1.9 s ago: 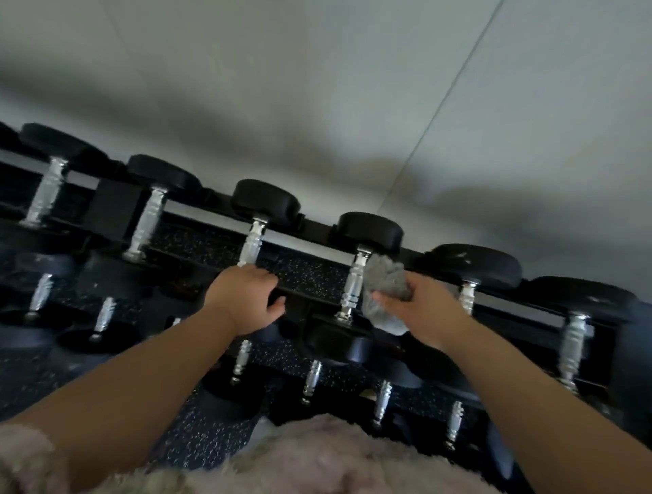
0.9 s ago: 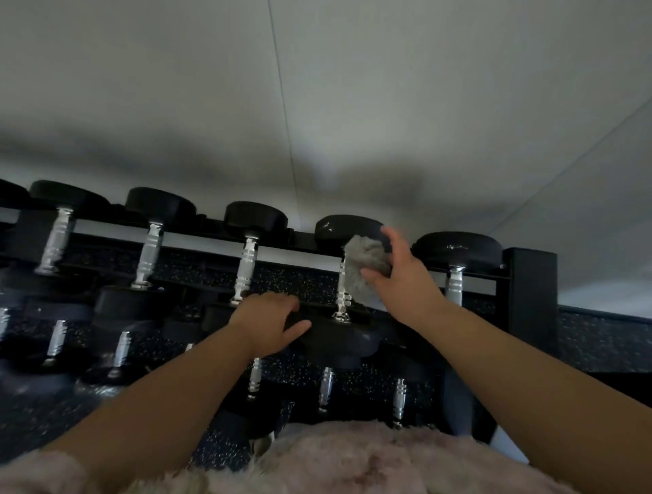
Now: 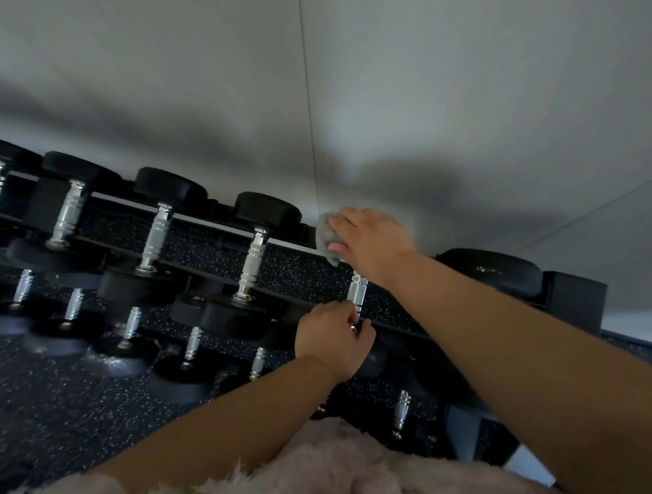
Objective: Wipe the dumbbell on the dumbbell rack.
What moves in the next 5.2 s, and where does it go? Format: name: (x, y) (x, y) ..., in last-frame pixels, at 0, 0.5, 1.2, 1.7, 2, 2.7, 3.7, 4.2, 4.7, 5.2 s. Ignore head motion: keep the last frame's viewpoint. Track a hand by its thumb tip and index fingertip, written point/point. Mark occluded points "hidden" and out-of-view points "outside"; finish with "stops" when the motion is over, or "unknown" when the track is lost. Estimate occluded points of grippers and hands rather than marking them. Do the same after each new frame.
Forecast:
grey cleaning cloth: (329, 237) (401, 216) (388, 209) (390, 241) (384, 241) (402, 245) (384, 220) (374, 217) (374, 228) (401, 234)
right hand: (331, 241)/(334, 218) (326, 233)/(325, 205) (307, 239)/(328, 237) (344, 192)/(355, 227) (379, 220)/(388, 232) (411, 208)/(398, 225) (349, 187)/(358, 222) (361, 209)/(373, 226) (370, 248)/(373, 221) (399, 227)/(398, 238)

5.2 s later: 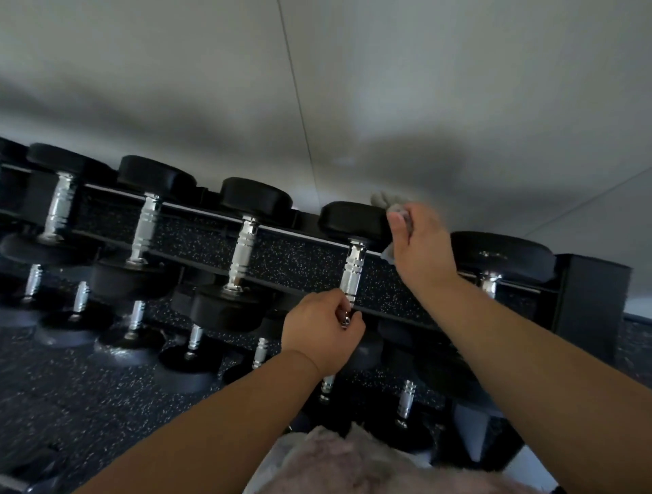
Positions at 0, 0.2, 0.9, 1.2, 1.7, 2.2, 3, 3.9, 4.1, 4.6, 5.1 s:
grey cleaning cloth: (395, 219) (405, 241) (346, 255) (337, 295) (337, 290) (336, 327) (345, 344) (383, 354) (383, 371) (376, 355) (352, 350)
left hand: (356, 311)/(346, 316) (356, 311)/(343, 302) (292, 333)/(292, 292) (261, 337)/(269, 286) (248, 328)/(258, 303) (300, 329)/(316, 306) (364, 302)/(352, 287) (376, 311)/(360, 287) stops
right hand: (392, 211)/(393, 223) (410, 235)/(405, 240) (340, 253)/(361, 258) (346, 299)/(359, 303) (355, 303)/(363, 300) (308, 348)/(348, 319) (311, 360)/(348, 338) (398, 358)/(368, 345) (374, 361)/(362, 345) (374, 358)/(364, 348) (364, 349)/(390, 361)

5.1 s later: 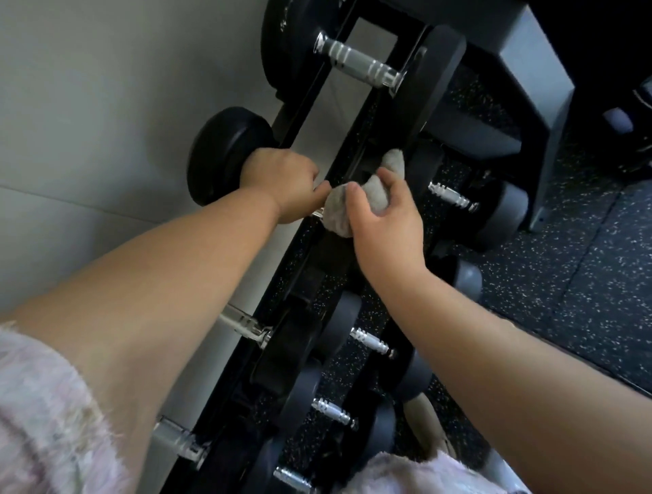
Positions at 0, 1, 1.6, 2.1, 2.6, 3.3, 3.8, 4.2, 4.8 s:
grey cleaning cloth: (357, 201) (351, 261) (347, 273) (395, 74) (425, 37) (359, 33) (371, 80) (363, 74) (341, 66)
left hand: (331, 179)/(301, 190) (320, 179)/(298, 189) (319, 181)/(299, 193) (319, 184)/(296, 193) (319, 189)/(297, 195) (323, 185)/(307, 189) (327, 154)/(306, 180) (321, 160)/(306, 178) (324, 155)/(307, 174)
right hand: (352, 179)/(381, 165) (389, 208)/(358, 230) (336, 257)/(352, 259) (390, 85)/(399, 34) (438, 4)/(438, 22) (344, 6)/(367, 17) (357, 92)/(388, 79) (366, 99)/(371, 86) (345, 83)/(367, 75)

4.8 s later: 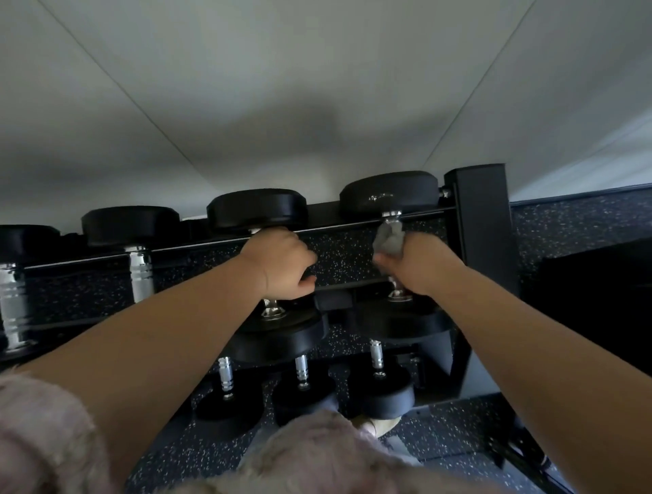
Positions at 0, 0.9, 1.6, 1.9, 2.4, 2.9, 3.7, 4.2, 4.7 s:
grey cleaning cloth: (388, 240) (370, 192) (359, 202) (361, 185) (381, 167) (438, 168) (383, 255) (361, 335) (395, 308)
right hand: (377, 253)/(395, 263) (353, 237)/(347, 225) (360, 192)/(352, 186) (371, 151)/(384, 175) (379, 169)/(392, 180) (443, 165)/(453, 178) (392, 271)/(402, 261) (377, 350)/(366, 330) (387, 310)/(399, 298)

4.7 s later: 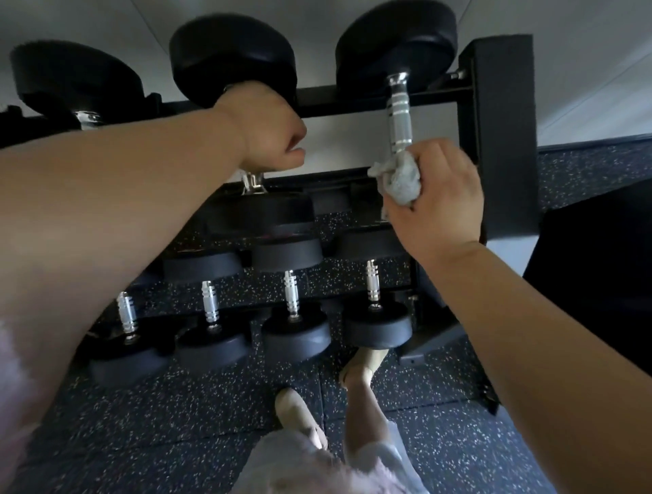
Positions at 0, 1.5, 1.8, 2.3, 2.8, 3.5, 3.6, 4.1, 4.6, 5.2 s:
grey cleaning cloth: (399, 178) (371, 341) (356, 341) (379, 332) (380, 322) (382, 331) (370, 330) (397, 330) (407, 332) (338, 345)
left hand: (303, 148)/(277, 149) (323, 328)/(313, 325) (322, 327)/(313, 324) (321, 329)/(313, 323) (320, 328)/(311, 326) (321, 329)/(313, 328) (319, 328)/(311, 326) (321, 325)/(309, 315) (330, 325)/(317, 313) (309, 321)/(304, 316)
right hand: (390, 181)/(404, 166) (372, 348)/(370, 324) (355, 351)/(348, 331) (364, 345)/(371, 319) (375, 323)/(382, 303) (383, 346)/(384, 308) (374, 344)/(368, 313) (394, 346)/(387, 314) (407, 339)/(399, 311) (345, 345)/(335, 322)

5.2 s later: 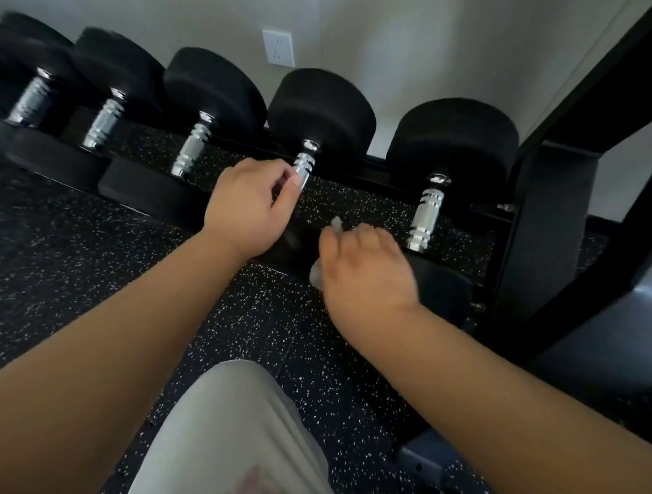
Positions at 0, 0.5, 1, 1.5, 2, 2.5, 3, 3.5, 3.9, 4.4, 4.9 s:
grey cleaning cloth: (322, 265) (350, 272) (443, 283) (410, 344) (393, 315) (418, 333) (408, 312) (389, 307) (396, 302) (358, 293) (351, 290)
left hand: (297, 176)/(295, 186) (302, 191)/(294, 198) (306, 190)/(295, 198) (307, 191)/(298, 199) (309, 196)/(299, 199) (390, 264)/(396, 234) (357, 289)/(356, 244) (356, 281)/(359, 239) (336, 272)/(346, 240) (347, 316)/(344, 265) (370, 318)/(362, 279)
right hand: (333, 270)/(337, 224) (352, 292)/(355, 259) (432, 306)/(449, 253) (436, 333)/(418, 323) (430, 317)/(397, 305) (419, 319)/(498, 309) (380, 313)/(413, 261) (370, 296)/(379, 249) (395, 318)/(373, 272) (389, 312)/(337, 277) (353, 296)/(346, 259)

